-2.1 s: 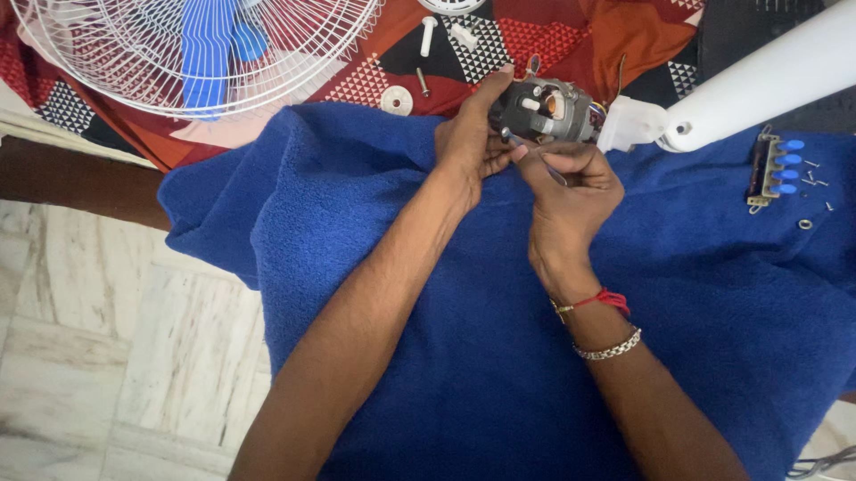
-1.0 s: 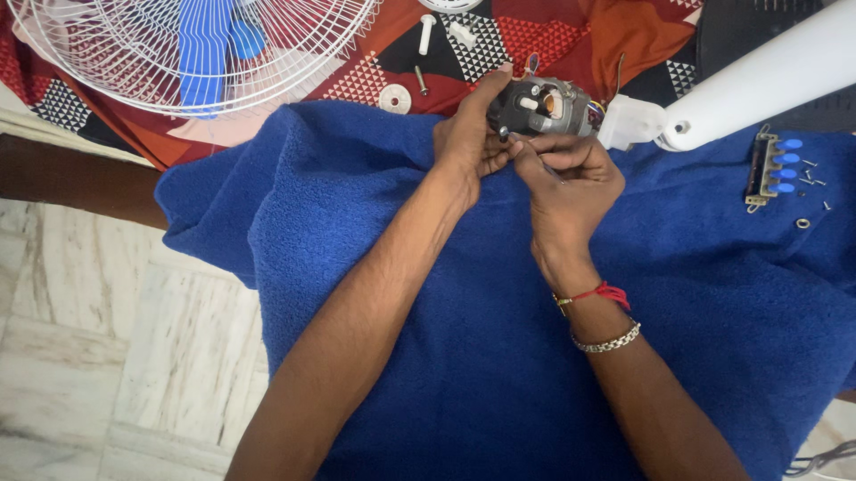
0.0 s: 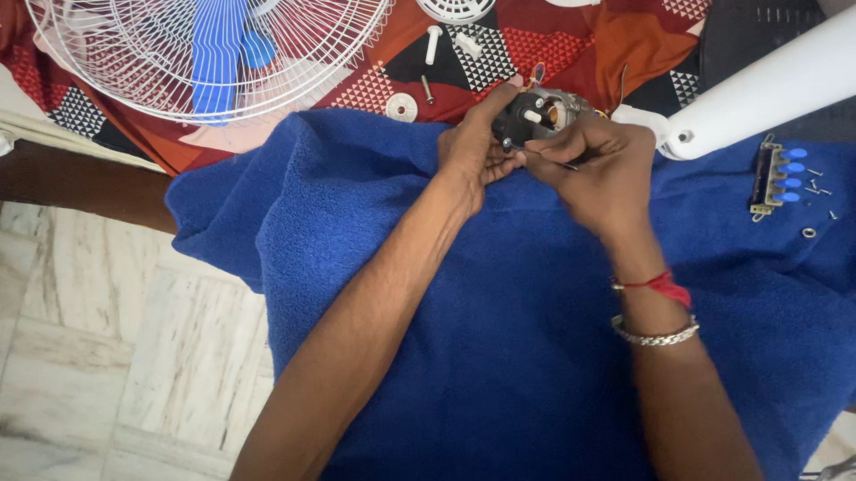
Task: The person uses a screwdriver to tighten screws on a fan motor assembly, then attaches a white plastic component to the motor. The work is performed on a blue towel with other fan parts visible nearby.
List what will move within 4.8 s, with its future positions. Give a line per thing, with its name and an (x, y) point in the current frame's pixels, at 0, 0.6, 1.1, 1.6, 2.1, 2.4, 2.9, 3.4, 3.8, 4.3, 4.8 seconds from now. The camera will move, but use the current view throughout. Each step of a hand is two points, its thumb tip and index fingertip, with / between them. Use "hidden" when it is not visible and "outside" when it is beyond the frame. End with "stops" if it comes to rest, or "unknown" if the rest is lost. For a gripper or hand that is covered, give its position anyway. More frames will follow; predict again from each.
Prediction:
small blue screwdriver: (551, 159) (529, 152) (536, 171) (544, 159) (525, 154) (529, 154) (524, 152) (524, 156) (539, 165) (532, 164) (531, 162)
right hand: (524, 154)/(547, 162) (534, 178)/(535, 174) (493, 171)/(524, 164) (521, 147)/(530, 182) (515, 157)/(534, 161) (553, 117)/(543, 187) (517, 140)/(525, 159) (549, 140)/(537, 183) (540, 155)/(540, 173) (525, 163)/(519, 184) (519, 154)/(511, 177)

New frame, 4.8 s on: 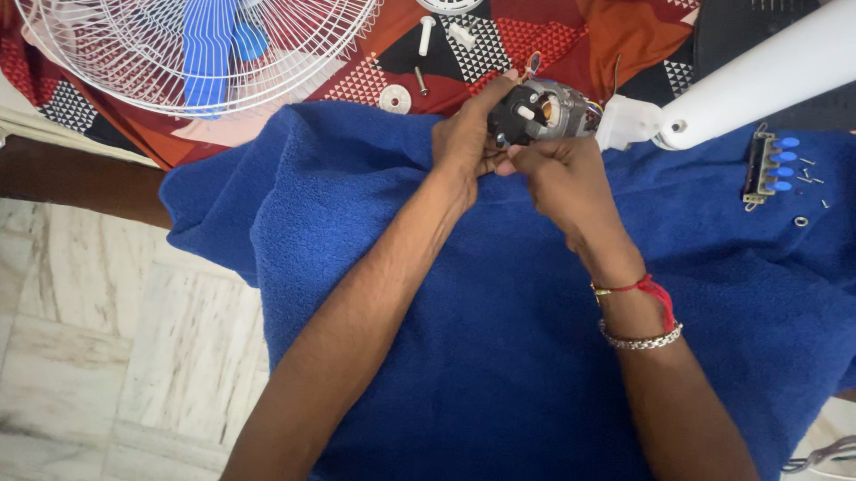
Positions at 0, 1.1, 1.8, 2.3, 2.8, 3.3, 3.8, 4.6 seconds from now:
right hand: (514, 148)/(506, 172) (529, 149)/(527, 175) (524, 147)/(524, 160) (521, 154)/(534, 165) (531, 139)/(534, 164) (527, 150)/(531, 168) (530, 138)/(512, 165) (513, 152)/(525, 168)

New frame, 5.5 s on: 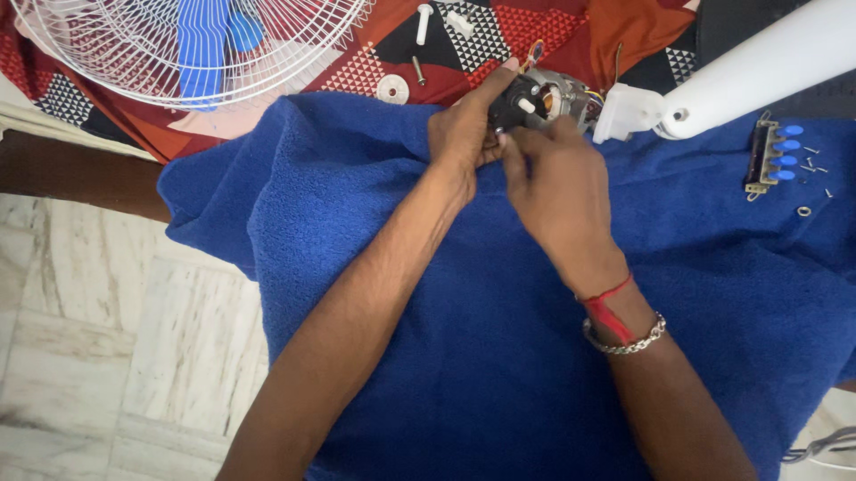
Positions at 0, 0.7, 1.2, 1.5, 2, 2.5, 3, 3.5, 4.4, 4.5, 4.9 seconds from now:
grey fan motor with black gearbox: (540, 100) (539, 98) (540, 99) (541, 100) (535, 107) (541, 116) (555, 101) (570, 104) (540, 129) (538, 127) (527, 125)
small blue screwdriver: (526, 154) (540, 130) (536, 128) (531, 137) (604, 111) (630, 95) (642, 95) (620, 123) (582, 172) (584, 171) (592, 124)
left hand: (508, 67)/(511, 101) (505, 66)/(511, 103) (504, 71)/(509, 99) (506, 70)/(508, 104) (505, 66)/(510, 102) (514, 80)/(509, 113) (538, 74)/(510, 110) (513, 95)/(536, 70) (483, 127)/(499, 114) (479, 125)/(493, 113) (508, 139)/(499, 88)
right hand: (508, 144)/(515, 139) (528, 128)/(537, 121) (497, 132)/(515, 127) (499, 138)/(514, 122) (560, 100)/(557, 110) (600, 89)/(594, 106) (620, 98)/(616, 100) (629, 110)/(618, 116) (569, 158)/(566, 160) (560, 165)/(557, 167) (546, 110)/(548, 107)

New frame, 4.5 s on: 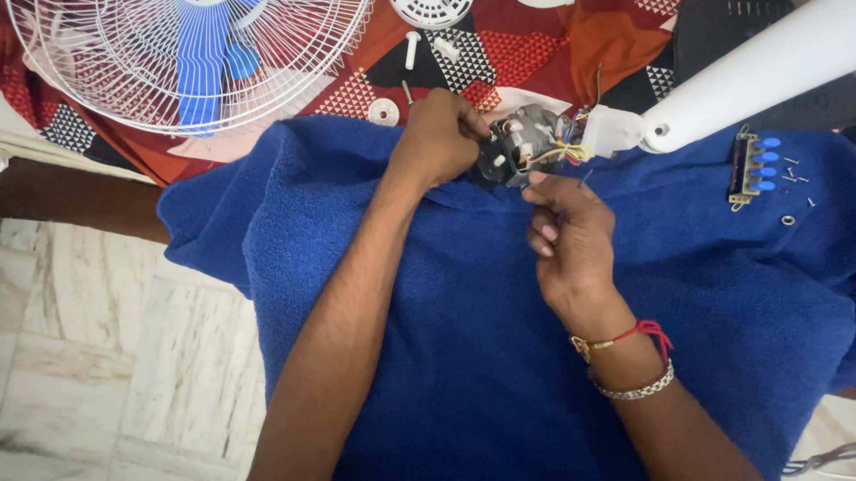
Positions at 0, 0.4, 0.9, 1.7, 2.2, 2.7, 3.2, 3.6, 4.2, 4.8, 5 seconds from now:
grey fan motor with black gearbox: (524, 144) (511, 144) (508, 152) (515, 140) (528, 155) stops
small blue screwdriver: (568, 188) (573, 143) (566, 109) (569, 114) (561, 120) (538, 142) (538, 141) (541, 144) stops
left hand: (466, 144)/(480, 132) (493, 158)/(483, 109) (509, 109)/(517, 97) (458, 107)/(478, 111) (467, 110)/(488, 134) (464, 111)/(489, 127) (474, 120)/(492, 124) (471, 112)/(493, 127) (478, 116)/(498, 130) stops
right hand: (544, 183)/(542, 185) (528, 130)/(530, 127) (542, 105)/(516, 116) (546, 131)/(552, 86) (559, 108)/(550, 112) (550, 130)/(541, 124) (553, 124)/(544, 118) (548, 128)/(589, 88) (561, 122)/(574, 121) (563, 123)/(573, 120) (559, 125)/(574, 113)

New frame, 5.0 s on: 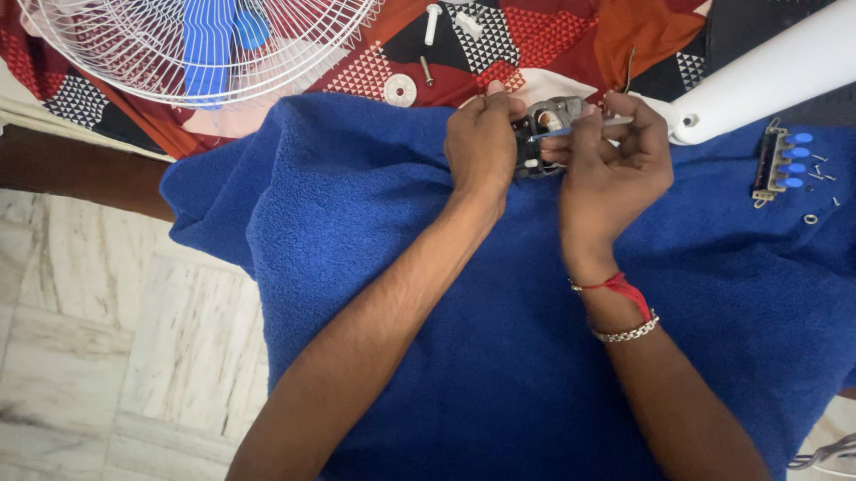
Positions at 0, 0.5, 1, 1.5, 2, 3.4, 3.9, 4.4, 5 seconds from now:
right hand: (591, 106)/(608, 94) (570, 112)/(600, 74) (569, 111)/(592, 64) (554, 121)/(552, 103) (569, 115)/(574, 105) (571, 111)/(552, 115) (567, 113)/(581, 83) (584, 112)/(590, 89) (590, 101)/(592, 60)

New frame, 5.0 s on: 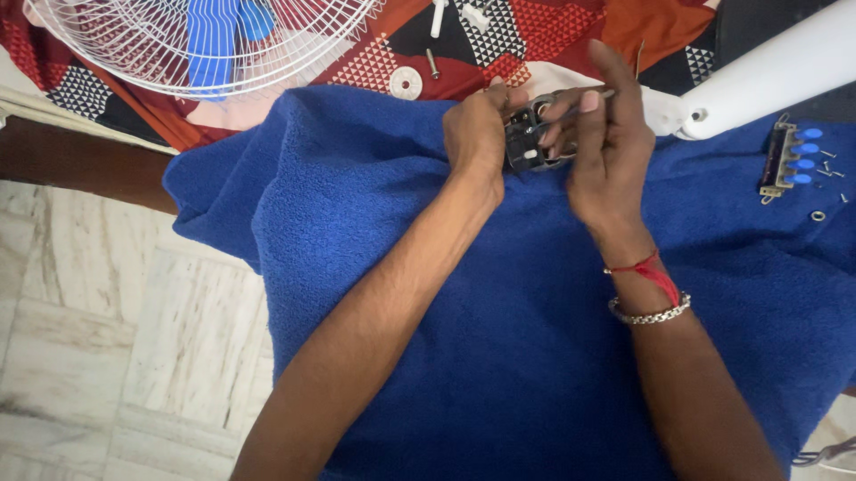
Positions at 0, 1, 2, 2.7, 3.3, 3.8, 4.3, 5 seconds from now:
left hand: (512, 91)/(524, 95) (497, 85)/(520, 99) (501, 82)/(524, 92) (493, 81)/(516, 97) (492, 79)/(517, 92) (497, 85)/(519, 95) stops
right hand: (591, 95)/(594, 53) (575, 94)/(575, 80) (582, 99)/(581, 73) (564, 107)/(558, 82) (571, 105)/(558, 90) (579, 86)/(570, 85) (582, 89)/(569, 67) (568, 85)/(558, 67)

